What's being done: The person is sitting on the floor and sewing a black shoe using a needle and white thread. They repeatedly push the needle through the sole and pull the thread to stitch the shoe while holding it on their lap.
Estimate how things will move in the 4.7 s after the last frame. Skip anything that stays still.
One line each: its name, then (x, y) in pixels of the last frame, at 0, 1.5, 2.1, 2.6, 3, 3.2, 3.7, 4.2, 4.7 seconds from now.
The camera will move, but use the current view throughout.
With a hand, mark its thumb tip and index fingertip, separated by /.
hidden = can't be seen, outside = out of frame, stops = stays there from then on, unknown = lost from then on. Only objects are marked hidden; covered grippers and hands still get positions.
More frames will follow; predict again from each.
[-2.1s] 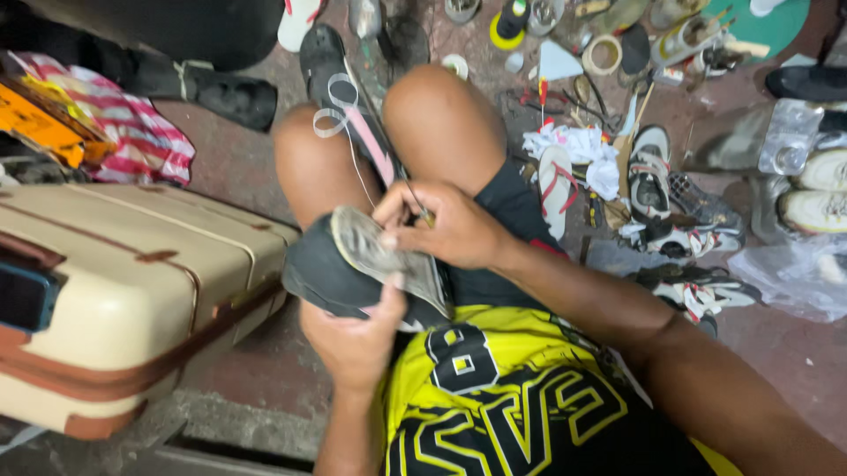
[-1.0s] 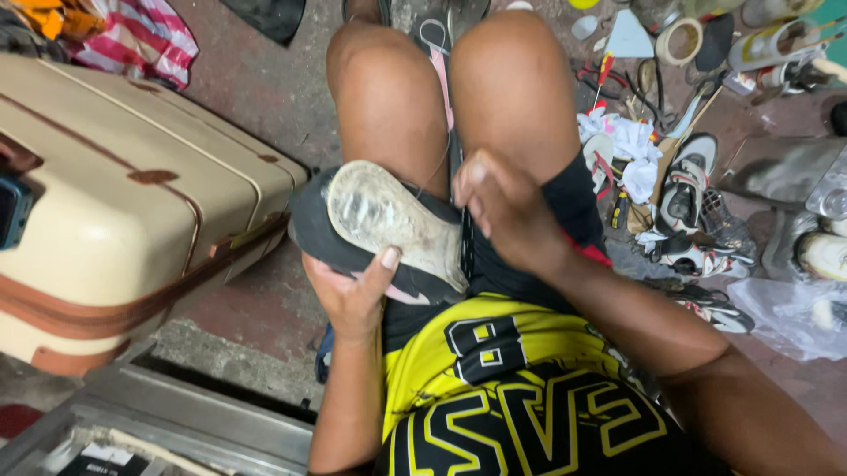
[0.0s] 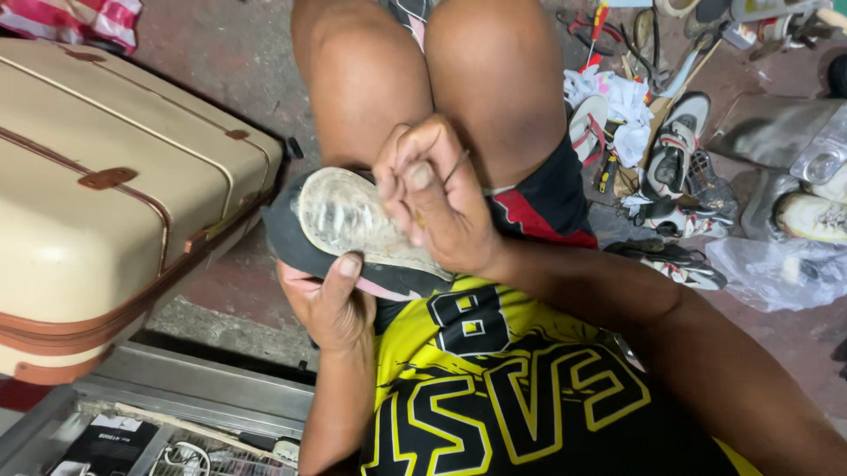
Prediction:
black shoe with pink logo: (351, 235) (357, 234) (358, 226) (352, 224) (370, 226) (388, 209) (385, 224) (390, 229) (379, 224)
stitching awl with yellowish handle: (430, 205) hidden hidden hidden hidden hidden (432, 209) (431, 222) hidden
white thread: hidden (410, 160) hidden hidden hidden hidden (330, 268) hidden hidden
left hand: (350, 255)/(318, 211) (388, 251)/(363, 224) (397, 238)/(368, 213) (404, 243)/(370, 212) (274, 238)/(271, 231) (322, 238)/(315, 213) (255, 287)/(285, 290) (361, 266)/(346, 263) (327, 236)/(353, 239)
right hand: (419, 164)/(405, 165) (461, 263)/(395, 224) (420, 234)/(410, 218) (410, 249)/(407, 231) (456, 225)/(417, 206) (482, 213)/(447, 197) (463, 219)/(443, 208) (468, 238)/(445, 216) (453, 233)/(431, 214)

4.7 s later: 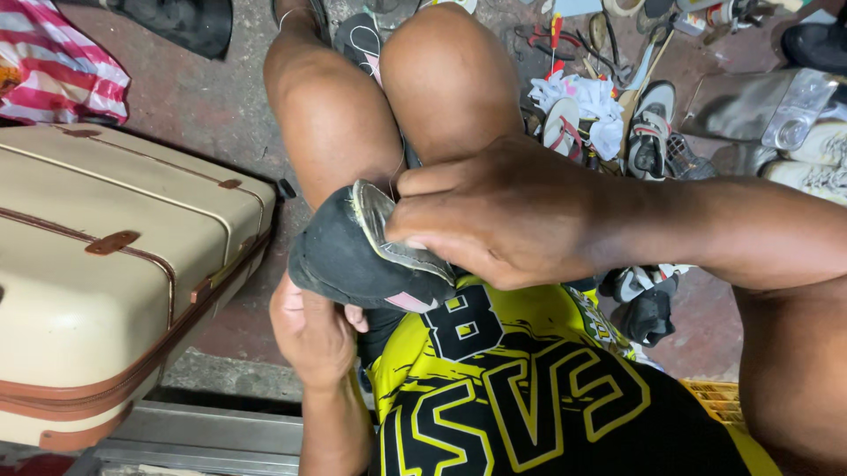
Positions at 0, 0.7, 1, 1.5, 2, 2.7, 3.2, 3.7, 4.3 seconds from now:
black shoe with pink logo: (364, 254) (362, 259) (361, 259) (366, 250) (378, 254) (380, 255) (375, 231) stops
stitching awl with yellowish handle: hidden hidden hidden (408, 239) (471, 217) (433, 195) (444, 272) hidden hidden
white thread: hidden (403, 169) (398, 169) (404, 200) (412, 238) (342, 254) (428, 258) (450, 149) (469, 103)
left hand: (316, 273)/(342, 272) (351, 275)/(355, 289) (362, 272)/(364, 290) (359, 277)/(360, 280) (358, 284)/(316, 275) (319, 323)/(286, 267) (442, 273)/(359, 209) (468, 297)/(325, 213) (423, 290)/(341, 247)
right hand: (426, 255)/(403, 241) (442, 265)/(415, 249) (442, 267)/(416, 250) (420, 266)/(461, 232) (458, 242)/(497, 204) (405, 219)/(404, 208) (429, 283)/(422, 252) (539, 154)/(532, 119) (448, 253)/(410, 208)

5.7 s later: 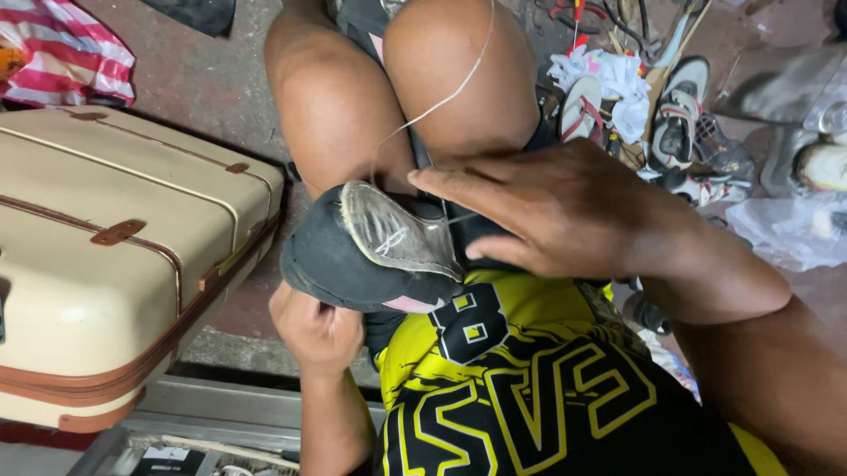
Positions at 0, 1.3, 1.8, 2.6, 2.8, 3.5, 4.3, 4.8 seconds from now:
black shoe with pink logo: (368, 251) (330, 262) (370, 255) (339, 251) (342, 248) (355, 249) (349, 252) (342, 243)
stitching awl with yellowish handle: (463, 217) (396, 242) hidden hidden hidden hidden hidden hidden
white thread: (443, 102) (385, 56) (393, 166) (397, 180) (397, 180) hidden hidden hidden
left hand: (354, 274)/(346, 251) (362, 262)/(376, 230) (342, 299)/(335, 275) (377, 268)/(314, 233) (378, 263)/(316, 232) (399, 260)/(355, 240) (394, 248)/(337, 221) (394, 241)/(335, 210)
right hand: (463, 260)/(397, 167) (335, 271)/(376, 268) (490, 114)/(464, 148) (401, 249)/(364, 233) (408, 245)/(363, 229) (412, 247)/(396, 240) (391, 228)/(383, 214) (385, 217)/(371, 208)

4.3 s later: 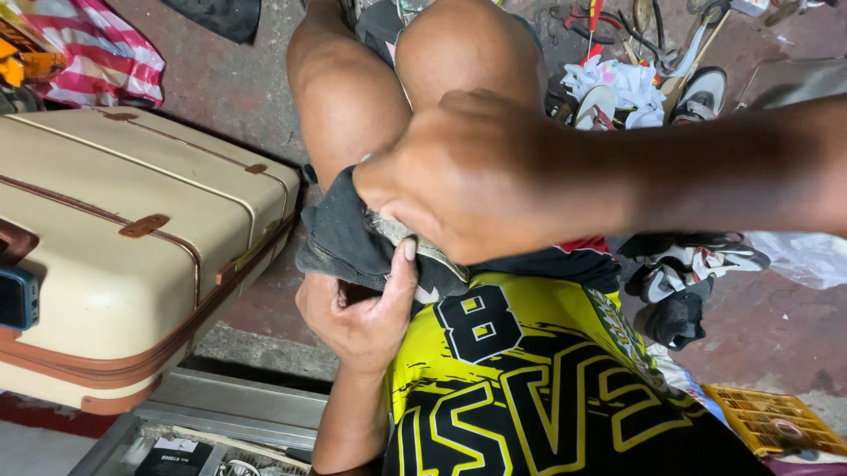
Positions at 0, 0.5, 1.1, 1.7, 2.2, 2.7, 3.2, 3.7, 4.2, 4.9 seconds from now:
black shoe with pink logo: (364, 245) (358, 235) (369, 242) (403, 226) (384, 232) (385, 233) (384, 227) (394, 227) (405, 217) (406, 240)
stitching awl with yellowish handle: hidden hidden hidden (499, 171) (503, 168) (479, 180) (456, 191) (434, 202) (448, 187) (461, 186)
left hand: (408, 243)/(355, 214) (409, 236)/(354, 203) (394, 307)/(350, 252) (385, 241)/(357, 206) (288, 258)/(328, 266) (357, 234)/(370, 241) (372, 227)/(375, 248) (375, 234)/(377, 231) (337, 227)/(340, 212) (423, 224)/(397, 160)
right hand: (409, 220)/(402, 207) (403, 209)/(390, 201) (412, 231)/(423, 212) (470, 198)/(447, 191) (467, 196)/(446, 194) (455, 221)/(439, 201) (470, 234)/(441, 209) (437, 226)/(488, 192) (446, 211)/(483, 175) (414, 221)/(445, 178)

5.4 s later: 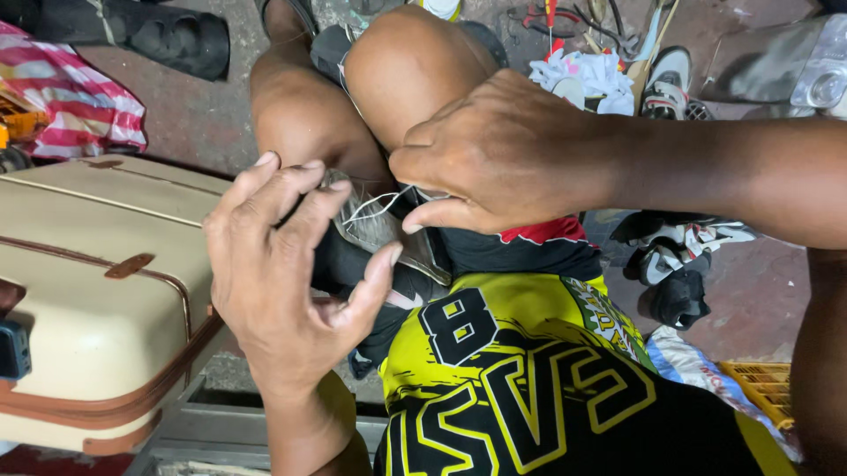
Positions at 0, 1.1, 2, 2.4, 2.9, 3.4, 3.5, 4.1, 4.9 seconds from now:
black shoe with pink logo: (373, 245) (403, 253) (403, 253) (403, 253) (376, 246) stops
stitching awl with yellowish handle: (421, 193) (435, 155) (454, 188) (455, 181) (455, 173) (456, 166) (473, 185) (364, 256) (487, 141)
white thread: (375, 208) (388, 216) (381, 221) (380, 223) (336, 243) (334, 250) (323, 266) (335, 264) (374, 142)
left hand: (393, 234)/(339, 183) (388, 222)/(367, 208) (384, 226)/(365, 213) (382, 227)/(364, 210) (285, 250)/(257, 243) (224, 281)/(197, 240) (258, 275)/(220, 225) (362, 263)/(287, 196) (406, 265)/(257, 192)
right hand: (426, 232)/(441, 179) (405, 210)/(412, 226) (396, 222)/(387, 212) (399, 224)/(398, 209) (388, 207)/(367, 183) (417, 217)/(419, 223) (429, 243)/(430, 247) (352, 274)/(359, 238) unknown

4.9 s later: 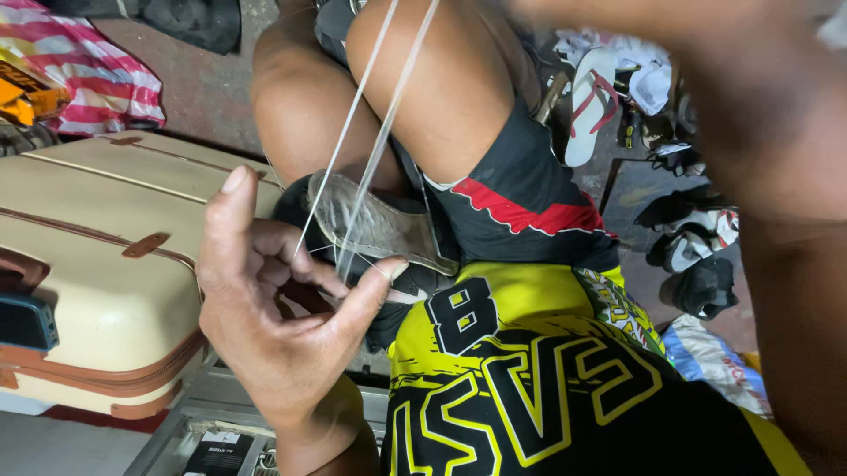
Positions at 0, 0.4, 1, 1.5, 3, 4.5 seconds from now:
black shoe with pink logo: (364, 238) (364, 238) (364, 238) (332, 254) (341, 248) (382, 245)
stitching awl with yellowish handle: (492, 125) (535, 84) (417, 230) (382, 209) (426, 200) hidden
white thread: (364, 132) (427, 108) (371, 226) (325, 162) (331, 165) (320, 190)
left hand: (402, 262)/(238, 191) (402, 262)/(219, 176) (280, 273)/(187, 232) (311, 263)/(309, 249) (339, 252)/(321, 211) (386, 238)/(386, 220)

